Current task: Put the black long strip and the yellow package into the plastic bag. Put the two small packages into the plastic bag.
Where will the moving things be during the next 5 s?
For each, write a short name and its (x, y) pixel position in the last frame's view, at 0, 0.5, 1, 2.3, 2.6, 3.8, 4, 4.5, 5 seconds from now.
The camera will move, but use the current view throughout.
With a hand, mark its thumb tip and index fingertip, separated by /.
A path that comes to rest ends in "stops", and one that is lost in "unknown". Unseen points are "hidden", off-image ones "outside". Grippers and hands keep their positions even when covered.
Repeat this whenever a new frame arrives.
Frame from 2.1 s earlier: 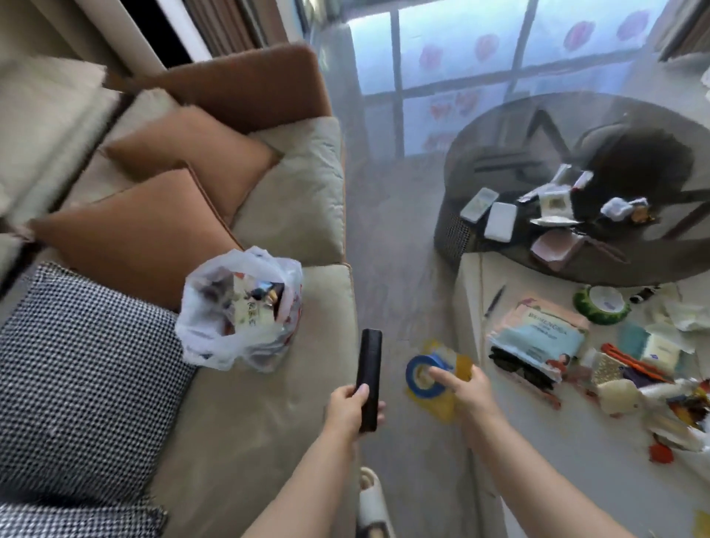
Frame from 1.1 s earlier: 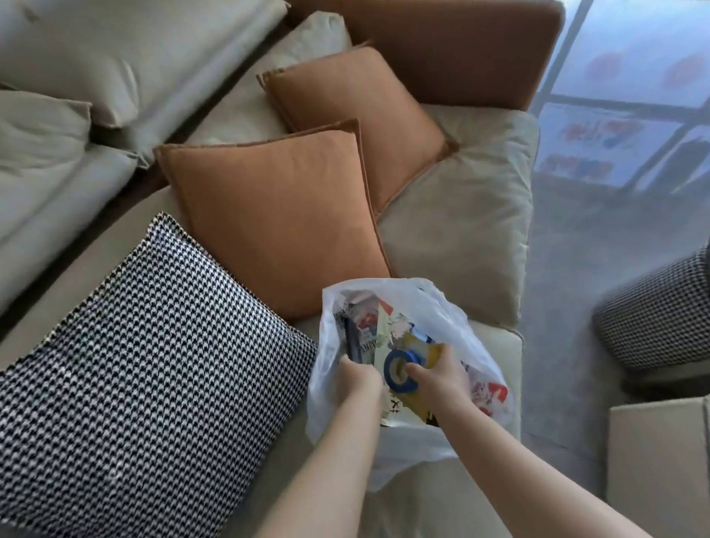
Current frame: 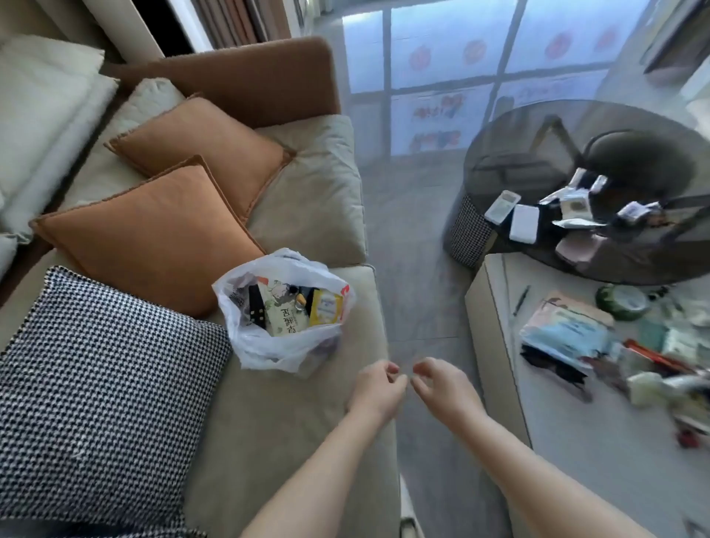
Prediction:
small round clear container: hidden hidden outside outside outside outside outside (468, 522) (203, 392)
small teal packet: hidden outside outside outside outside outside outside (458, 486) (256, 377)
pale white pouch: hidden hidden outside outside outside outside outside (570, 518) (323, 363)
left hand: (405, 373)/(399, 369) outside outside outside outside outside outside (469, 486)/(457, 464) (227, 369)/(237, 357)
right hand: (414, 375)/(413, 367) outside outside outside outside outside outside (559, 481)/(560, 474) (340, 344)/(335, 335)

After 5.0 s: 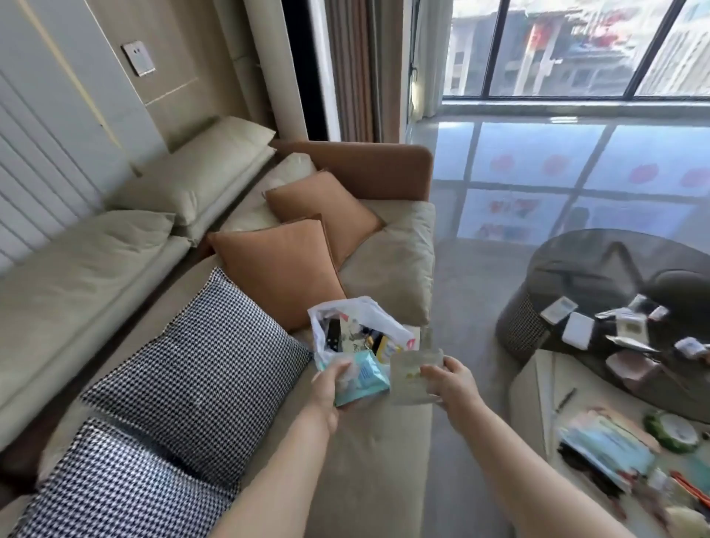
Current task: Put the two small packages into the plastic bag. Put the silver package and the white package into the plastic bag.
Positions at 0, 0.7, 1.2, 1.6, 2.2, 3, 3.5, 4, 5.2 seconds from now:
small round clear container: (344, 369) (339, 327) (345, 351) (342, 357) (338, 366) stops
small teal packet: (359, 377) (334, 333) (338, 353) (338, 349) stops
pale white pouch: (415, 376) (374, 318) (363, 339) (360, 338) (368, 345) hidden hidden hidden hidden
left hand: (353, 363)/(355, 359) (340, 319)/(331, 325) (344, 339)/(326, 349) (347, 347)/(326, 345) (412, 382)/(405, 376) outside outside outside outside
right hand: (423, 371)/(422, 363) (379, 318)/(377, 321) (374, 341)/(367, 329) (374, 341)/(366, 328) (421, 382)/(425, 376) outside outside outside outside

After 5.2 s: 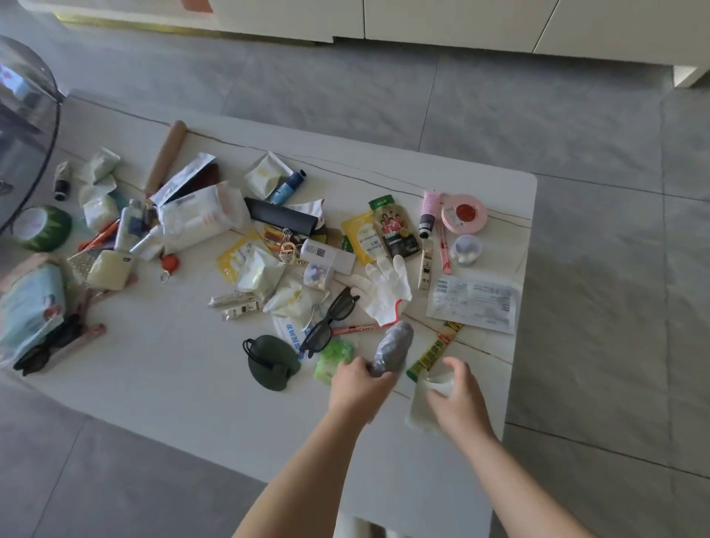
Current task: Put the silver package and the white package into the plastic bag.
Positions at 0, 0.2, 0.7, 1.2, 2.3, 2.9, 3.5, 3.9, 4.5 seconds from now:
pale white pouch: (429, 402) (415, 397) (154, 488) hidden outside outside outside stops
silver rolled package: (389, 353) (350, 361) (27, 483) hidden outside outside outside stops
left hand: (392, 372)/(379, 380) (354, 385)/(344, 381) (39, 537)/outside unknown
right hand: (425, 387)/(442, 357) (405, 385)/(430, 349) (149, 457)/(194, 402) unknown

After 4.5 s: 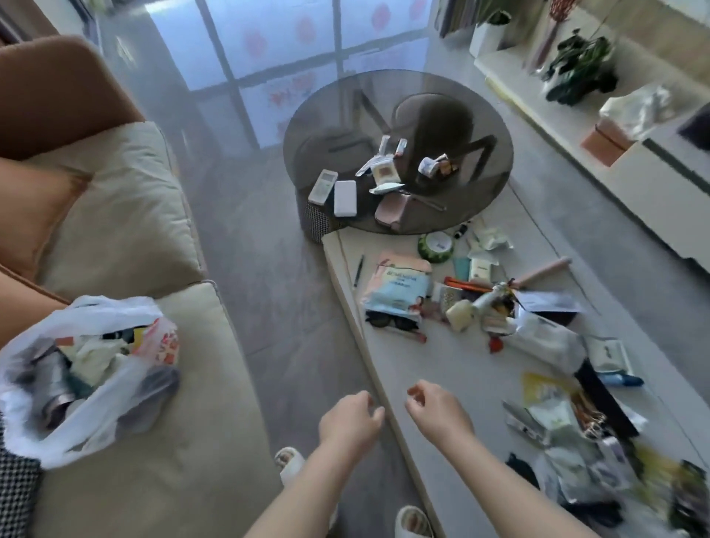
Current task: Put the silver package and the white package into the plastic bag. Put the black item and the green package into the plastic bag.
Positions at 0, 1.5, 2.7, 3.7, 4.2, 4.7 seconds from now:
black oval eye mask: (521, 470) (523, 484) (583, 509) (560, 531) (469, 498) (220, 498)
black sunglasses: (593, 514) (593, 514) (619, 537) (598, 516) (502, 484) (177, 502)
small green package: hidden outside outside outside outside (312, 531)
thin pink stick packet: hidden outside outside outside (561, 516) (273, 467)
left hand: (381, 404)/(374, 400) (529, 494)/(501, 457) (589, 510)/(584, 505) outside/(571, 529) (500, 536)/(487, 527) outside
right hand: (408, 394)/(407, 388) (566, 533)/outside outside outside outside (307, 523)/(299, 505)

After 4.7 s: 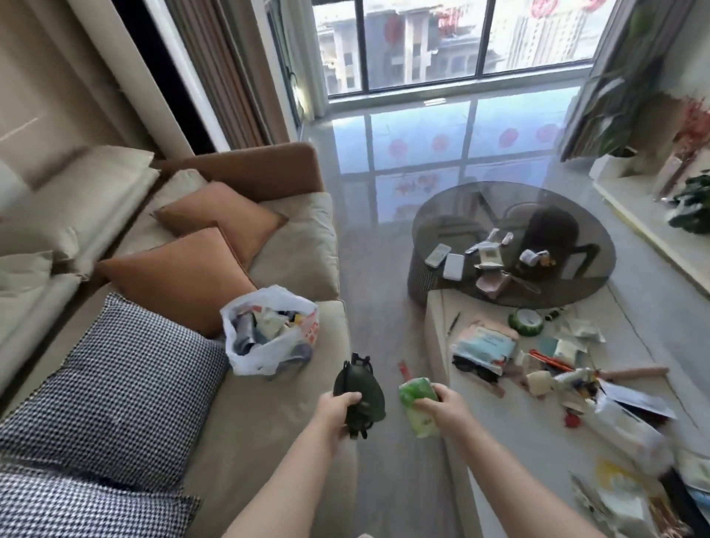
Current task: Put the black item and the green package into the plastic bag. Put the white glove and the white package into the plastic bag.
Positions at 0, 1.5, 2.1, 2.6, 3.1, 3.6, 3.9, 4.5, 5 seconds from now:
black oval eye mask: (359, 396) (265, 331) (264, 336) (264, 336) (264, 336) hidden hidden hidden hidden
black sunglasses: (359, 366) (254, 327) hidden hidden hidden hidden hidden hidden hidden
small green package: (420, 406) (272, 304) (276, 289) hidden hidden hidden hidden hidden hidden
left hand: (360, 400)/(359, 394) (249, 321)/(246, 324) (263, 287)/(265, 289) (308, 290)/(306, 299) (464, 378)/(453, 379) outside outside outside outside
right hand: (416, 408)/(413, 397) (280, 300)/(276, 303) (281, 280)/(281, 279) (324, 290)/(330, 285) (486, 378)/(496, 379) outside outside outside outside

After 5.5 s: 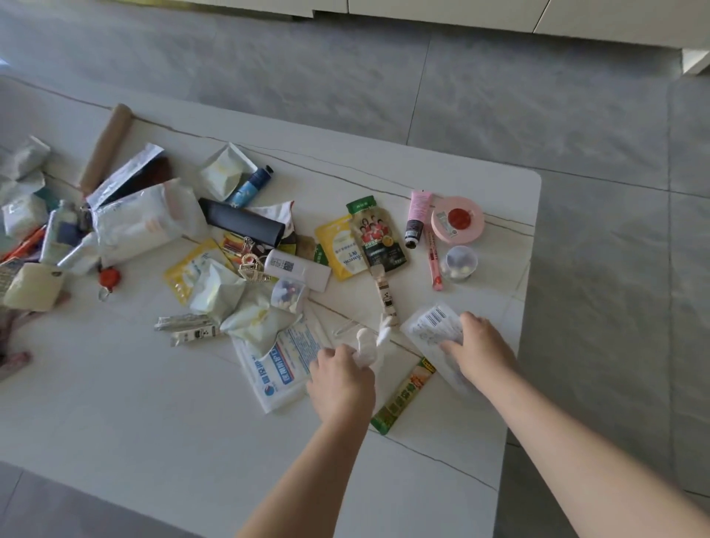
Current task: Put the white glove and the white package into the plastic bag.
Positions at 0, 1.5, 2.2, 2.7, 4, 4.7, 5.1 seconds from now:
white glove with red cuff: (367, 347) (267, 387) (252, 330) (15, 459) hidden hidden outside
flat white package with barcode: (446, 345) (384, 388) (382, 390) (289, 445) hidden hidden outside
long green sachet: (403, 396) hidden hidden hidden hidden outside outside
left hand: (356, 365)/(350, 351) (264, 392)/(260, 389) (247, 338)/(237, 330) outside/(19, 455) unknown
right hand: (441, 335)/(459, 334) (392, 377)/(399, 379) (382, 375)/(390, 378) (249, 432)/(289, 404) unknown

